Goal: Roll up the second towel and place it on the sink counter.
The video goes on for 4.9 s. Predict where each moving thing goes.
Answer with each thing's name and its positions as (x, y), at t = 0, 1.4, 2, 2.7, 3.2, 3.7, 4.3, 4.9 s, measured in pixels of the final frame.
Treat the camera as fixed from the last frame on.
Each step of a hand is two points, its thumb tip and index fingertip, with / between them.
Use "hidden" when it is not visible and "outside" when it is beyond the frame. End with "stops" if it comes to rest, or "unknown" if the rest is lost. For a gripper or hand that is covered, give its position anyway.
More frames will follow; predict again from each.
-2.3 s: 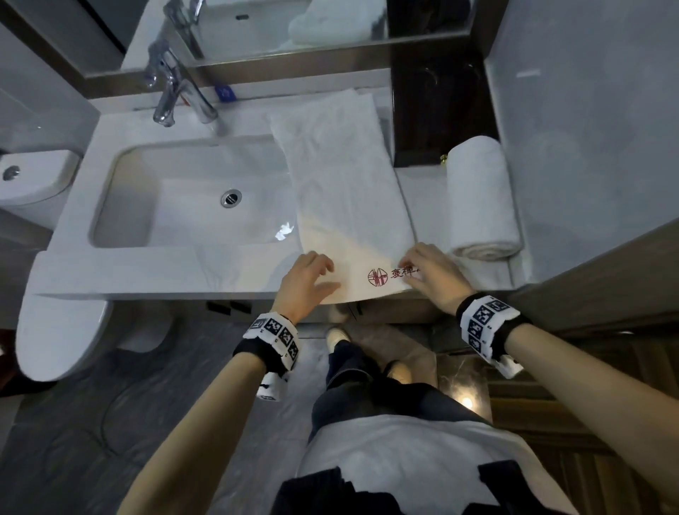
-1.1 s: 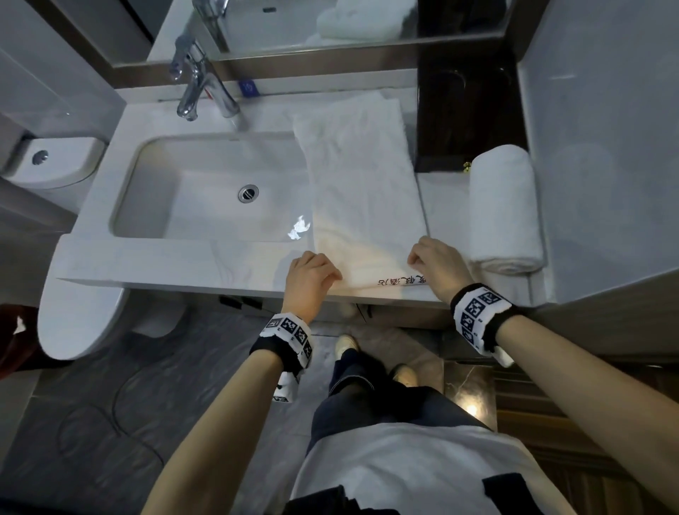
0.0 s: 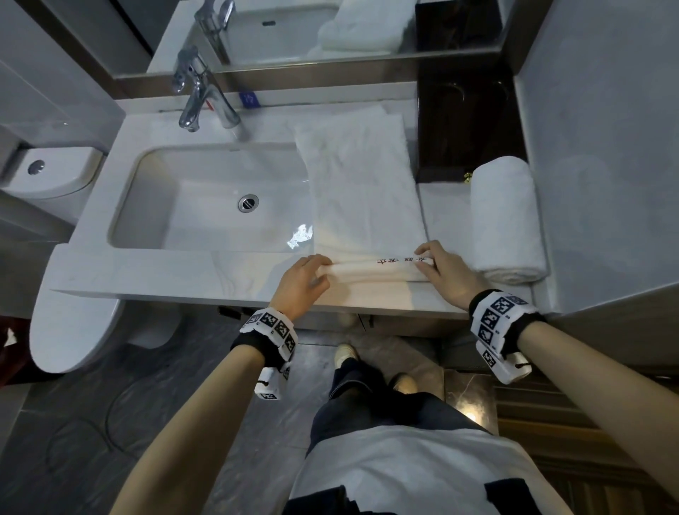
white towel with red logo: (361, 198) (355, 192) (357, 193) (355, 199) (354, 202) (353, 210) (352, 217) (351, 217)
left hand: (326, 279)/(329, 266) (326, 237)/(310, 240) (326, 237)/(329, 235) (329, 231)/(311, 255) (325, 236)/(307, 229) (339, 259)/(326, 252) (326, 244)/(297, 249) (318, 252)/(300, 253)
right hand: (418, 262)/(420, 255) (403, 229)/(413, 223) (396, 248)/(396, 231) (398, 225)/(416, 224) (386, 255)/(389, 234) (386, 245)/(399, 240) (382, 262)/(388, 238) (377, 240)/(393, 225)

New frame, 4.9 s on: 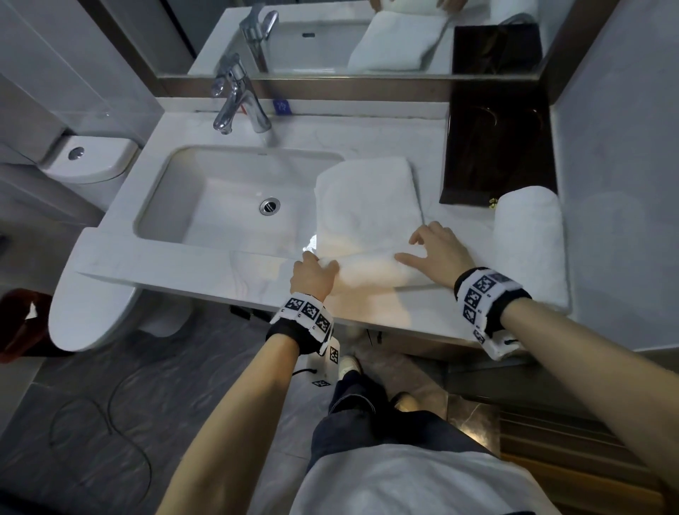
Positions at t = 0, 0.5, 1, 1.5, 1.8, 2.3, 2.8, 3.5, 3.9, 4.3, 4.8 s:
white towel with red logo: (370, 231) (372, 241) (368, 228) (361, 222) (373, 222) (383, 203) (384, 215) (382, 216) (380, 224) (378, 225) (380, 214)
left hand: (334, 263)/(316, 262) (336, 256)/(326, 247) (338, 239)/(303, 243) (335, 224)/(324, 237) (337, 191)/(331, 197) (363, 144)/(370, 138) (350, 171)/(352, 169) (375, 161)/(365, 133) (405, 213)/(429, 184) (394, 215)/(419, 181) (371, 225)/(367, 227)
right hand: (395, 257)/(412, 243) (393, 275)/(402, 258) (396, 269)/(418, 224) (379, 258)/(392, 227) (410, 255)/(411, 226) (414, 250)/(418, 225) (414, 254)/(414, 227) (408, 254)/(410, 229) (405, 258)/(409, 231) (404, 261)/(411, 231) (402, 261)/(417, 235)

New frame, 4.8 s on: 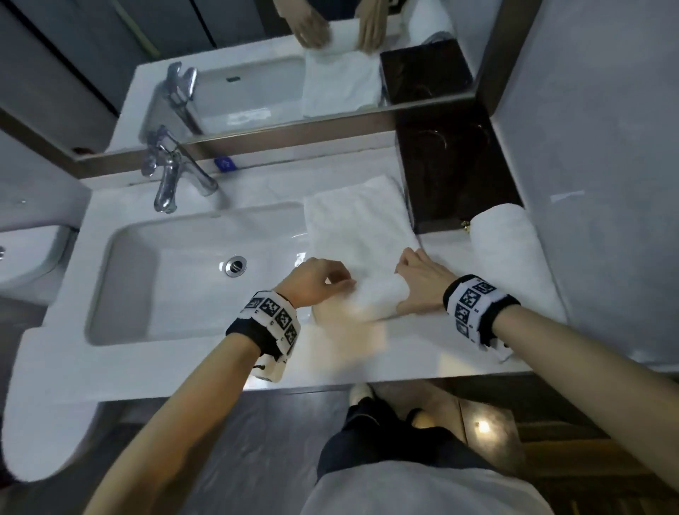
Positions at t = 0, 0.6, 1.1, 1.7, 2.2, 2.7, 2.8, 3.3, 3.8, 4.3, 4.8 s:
white towel with red logo: (359, 265) (366, 276) (357, 276) (351, 254) (353, 247) (349, 234) (348, 236) (378, 239) (393, 240) (393, 239) (394, 246)
left hand: (353, 282)/(348, 282) (349, 328)/(347, 290) (321, 297)/(319, 290) (326, 288)/(333, 262) (325, 276)/(332, 237) (327, 236)/(312, 213) (323, 220)/(303, 209) (355, 207)/(336, 215) (349, 223)/(335, 217) (344, 217)/(338, 219) (341, 219)/(334, 220)
right hand: (393, 309)/(399, 275) (394, 327)/(384, 285) (383, 288)/(379, 273) (375, 300)/(364, 255) (359, 278)/(366, 256) (361, 258)/(373, 242) (354, 251)/(367, 241) (388, 266)/(427, 239) (421, 256)/(450, 258) (418, 258)/(446, 257) (417, 265)/(462, 251)

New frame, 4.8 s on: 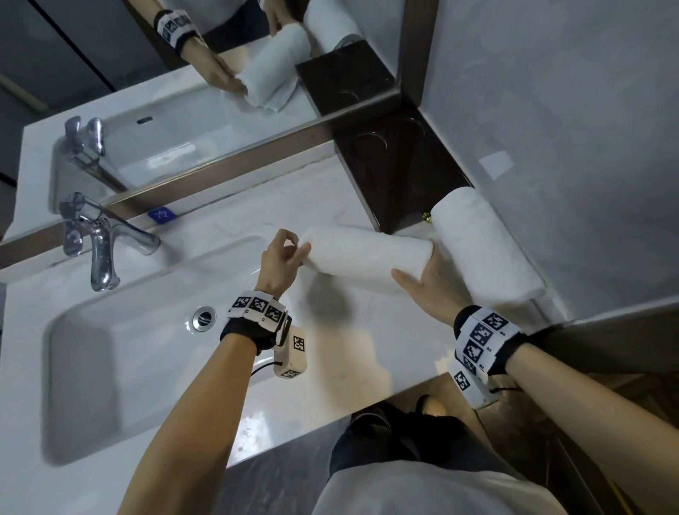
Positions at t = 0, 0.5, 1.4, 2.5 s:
white towel with red logo: (367, 256) (384, 268) (418, 288) (439, 274)
left hand: (307, 243)/(300, 246) (339, 238)/(330, 244) (384, 246)/(377, 251) (455, 255)/(453, 222)
right hand: (395, 270)/(432, 243) (409, 282)/(427, 268) (440, 311)/(456, 306) (458, 286)/(494, 251)

